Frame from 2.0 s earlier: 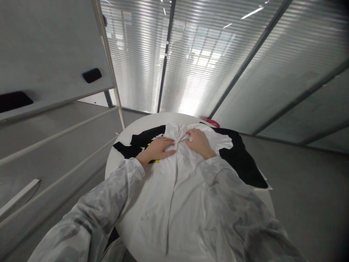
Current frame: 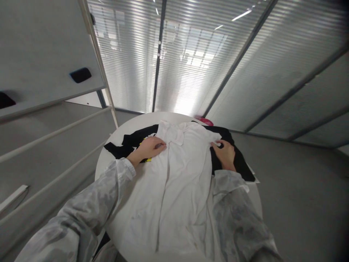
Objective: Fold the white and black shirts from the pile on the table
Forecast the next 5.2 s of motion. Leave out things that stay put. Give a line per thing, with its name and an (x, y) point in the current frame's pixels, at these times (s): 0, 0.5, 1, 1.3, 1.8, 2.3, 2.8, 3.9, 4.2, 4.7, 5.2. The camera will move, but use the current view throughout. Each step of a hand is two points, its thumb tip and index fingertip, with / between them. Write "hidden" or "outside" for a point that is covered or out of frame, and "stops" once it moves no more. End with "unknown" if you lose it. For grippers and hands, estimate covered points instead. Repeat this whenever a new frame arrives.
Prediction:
left hand: (166, 147)/(166, 146) (165, 147)/(166, 147) (166, 147)/(166, 147) (169, 133)/(163, 137) (170, 134)/(168, 135) (176, 132)/(172, 130) (173, 130)/(170, 127) (191, 206)/(200, 195) (198, 223)/(201, 228) (185, 237)/(189, 240) (187, 161)/(185, 162)
right hand: (213, 143)/(217, 142) (203, 134)/(204, 133) (187, 144)/(184, 141) (189, 149)/(190, 147) (191, 145)/(192, 146) (191, 148)/(189, 146) (195, 148)/(192, 142) (191, 147)/(186, 145) (190, 148)/(186, 145) (189, 149)/(186, 145) (187, 150)/(186, 144)

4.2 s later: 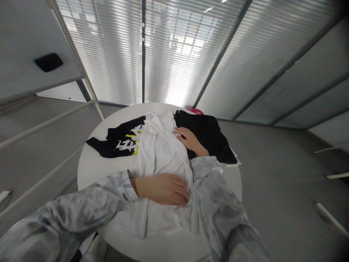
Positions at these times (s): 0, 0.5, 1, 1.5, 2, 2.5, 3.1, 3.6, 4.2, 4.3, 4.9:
left hand: (181, 206)/(184, 210) (168, 220)/(172, 222) (172, 150)/(170, 151) (177, 158)/(176, 156) (173, 148)/(169, 145) (174, 153)/(168, 147) (174, 163)/(170, 162) (171, 161)/(170, 160) (172, 181)/(177, 170) (173, 186)/(177, 173) (179, 209)/(174, 201)
right hand: (177, 136)/(173, 134) (176, 138)/(173, 134) (174, 139)/(173, 133) (175, 138)/(174, 134) (177, 138)/(172, 134) (175, 133)/(173, 135) (171, 136)/(171, 138) (177, 149)/(180, 151) (186, 141)/(188, 141) (186, 142)/(188, 141) (183, 142)/(183, 140)

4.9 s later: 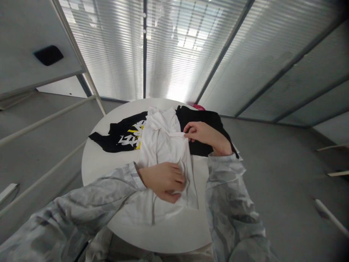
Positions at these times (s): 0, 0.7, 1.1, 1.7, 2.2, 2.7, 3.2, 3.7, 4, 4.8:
white shirt: (164, 156) (163, 155) (161, 155) (159, 155) (158, 156) (158, 156) (159, 155) (158, 147) stops
left hand: (180, 200)/(175, 193) (182, 160)/(178, 168) (183, 162)/(172, 171) (176, 153)/(170, 158) (166, 146)/(167, 144) (161, 135)/(160, 136) (153, 116)/(149, 116) (151, 107)/(148, 101) (160, 127)/(159, 121) (164, 140)/(160, 142)
right hand: (184, 136)/(185, 135) (184, 135)/(186, 136) (185, 165)/(185, 166) (161, 187)/(159, 187) (179, 150)/(177, 152) (175, 123)/(179, 125) (175, 119)/(176, 120) (177, 114)/(180, 108) (172, 129)/(173, 127) (165, 170)/(173, 167)

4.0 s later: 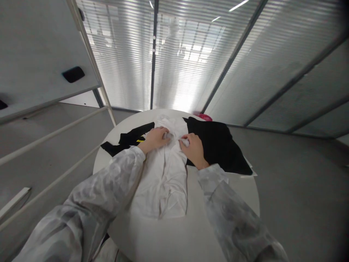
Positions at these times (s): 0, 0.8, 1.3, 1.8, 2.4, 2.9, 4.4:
left hand: (169, 138)/(168, 133) (174, 153)/(170, 154) (175, 154)/(172, 156) (175, 175)/(172, 176) (188, 208)/(190, 195) (188, 238)/(192, 228) (179, 173)/(179, 168)
right hand: (182, 141)/(182, 139) (175, 184)/(183, 181) (196, 187)/(202, 192) (183, 194)/(184, 194) (204, 181)/(207, 184) (200, 178)/(200, 179) (187, 218)/(186, 221)

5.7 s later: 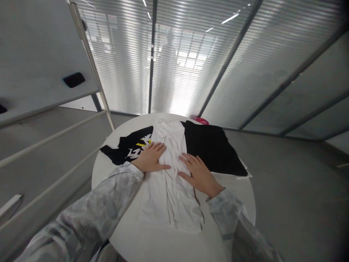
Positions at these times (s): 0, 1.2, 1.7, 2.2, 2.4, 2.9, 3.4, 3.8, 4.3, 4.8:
left hand: (170, 168)/(168, 149) (157, 126)/(155, 128) (158, 127)/(156, 128) unknown
right hand: (181, 170)/(179, 159) (188, 125)/(188, 127) (182, 127)/(184, 127) (179, 124)/(182, 121) (183, 123)/(183, 118) (172, 135)/(173, 127) (174, 171)/(172, 155) (181, 204)/(175, 180) (195, 235)/(189, 219) (191, 233)/(187, 236)

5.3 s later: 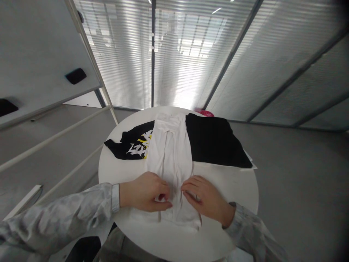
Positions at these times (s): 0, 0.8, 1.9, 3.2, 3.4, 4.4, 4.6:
white shirt: (170, 160) (168, 159) (169, 161) (171, 164) (172, 162) (171, 141) (171, 140)
left hand: (168, 211)/(164, 204) (171, 223)/(173, 221) (142, 207)/(148, 210) (154, 191)/(155, 185) (154, 185)/(156, 176) (162, 125)/(158, 121) (160, 124)/(157, 121)
right hand: (185, 192)/(181, 193) (186, 192)/(184, 191) (188, 214)/(181, 208) (187, 221)/(185, 199) (189, 192)/(188, 185) (184, 125)/(187, 116) (184, 125)/(186, 115)

